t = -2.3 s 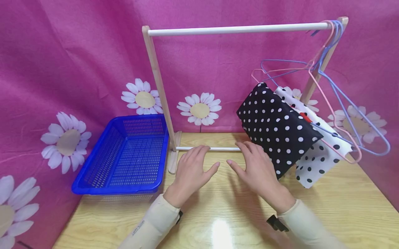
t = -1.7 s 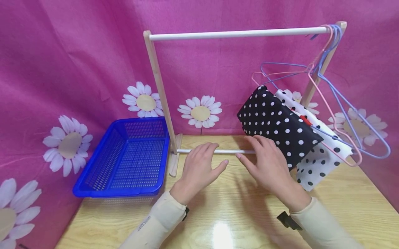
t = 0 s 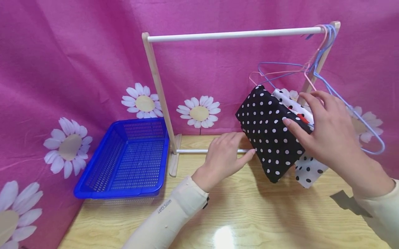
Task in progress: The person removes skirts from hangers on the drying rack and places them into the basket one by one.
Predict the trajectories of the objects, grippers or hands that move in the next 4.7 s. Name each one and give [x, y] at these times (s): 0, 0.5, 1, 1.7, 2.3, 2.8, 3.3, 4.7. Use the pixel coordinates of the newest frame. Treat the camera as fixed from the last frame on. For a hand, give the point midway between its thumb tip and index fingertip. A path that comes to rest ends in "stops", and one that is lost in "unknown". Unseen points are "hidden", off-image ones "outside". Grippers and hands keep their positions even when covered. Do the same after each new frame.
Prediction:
pink wire hanger: [305, 73] [305, 73] [305, 72] [302, 72] [301, 72] [298, 73] [294, 73] [292, 67]
left hand: [250, 142] [253, 141] [257, 143] [259, 145] [262, 144] [263, 142] [263, 137] [259, 131]
right hand: [291, 109] [303, 102] [302, 110] [302, 102] [304, 102] [302, 102] stops

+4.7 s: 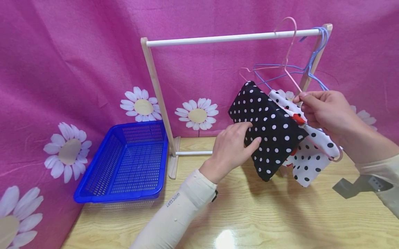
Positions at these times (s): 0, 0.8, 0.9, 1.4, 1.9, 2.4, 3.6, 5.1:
black skirt with white polka dots: [266, 128] [263, 128] [263, 129] [260, 129] [256, 129] [254, 129] [244, 131] [234, 132]
pink wire hanger: [285, 68] [278, 70] [278, 70] [272, 71] [267, 72] [263, 72] [253, 75] [242, 77]
left hand: [255, 131] [252, 130] [251, 129] [246, 127] [241, 128] [238, 127] [232, 128] [222, 135]
right hand: [294, 100] [287, 99] [287, 99] [283, 99] [279, 99] [275, 99] [265, 102] [254, 104]

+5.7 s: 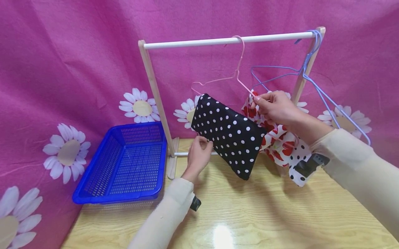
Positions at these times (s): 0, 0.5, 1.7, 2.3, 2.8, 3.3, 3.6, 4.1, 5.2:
black skirt with white polka dots: [229, 133] [228, 134] [227, 137] [224, 138] [221, 139] [219, 140] [219, 141] [223, 144] [232, 151]
left hand: [211, 140] [214, 144] [219, 148] [212, 147] [210, 145] [209, 145] [211, 148] [215, 153] [224, 161]

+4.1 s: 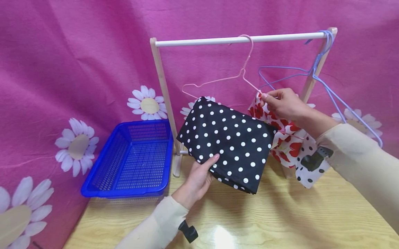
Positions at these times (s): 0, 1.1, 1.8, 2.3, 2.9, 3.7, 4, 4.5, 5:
black skirt with white polka dots: [228, 143] [237, 151] [239, 155] [236, 154] [231, 154] [224, 153] [225, 157] [228, 160] [231, 163]
left hand: [220, 152] [228, 161] [228, 164] [223, 164] [214, 162] [206, 163] [209, 169] [215, 176] [218, 182]

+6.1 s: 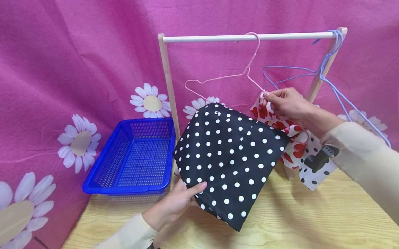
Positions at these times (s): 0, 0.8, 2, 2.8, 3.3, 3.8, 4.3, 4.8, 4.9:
black skirt with white polka dots: [229, 161] [222, 160] [225, 160] [225, 160] [223, 157] [218, 152] [220, 154] [216, 152] [213, 154]
left hand: [210, 177] [197, 176] [204, 184] [199, 185] [190, 177] [180, 169] [183, 178] [171, 167] [170, 166]

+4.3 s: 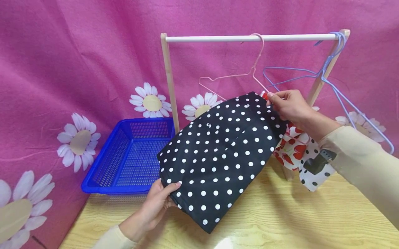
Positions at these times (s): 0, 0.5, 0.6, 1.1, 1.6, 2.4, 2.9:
black skirt with white polka dots: [221, 155] [217, 153] [214, 155] [218, 190] [221, 189] [216, 167] [207, 142]
left hand: [184, 179] [171, 168] [170, 166] [194, 181] [198, 175] [199, 138] [197, 118]

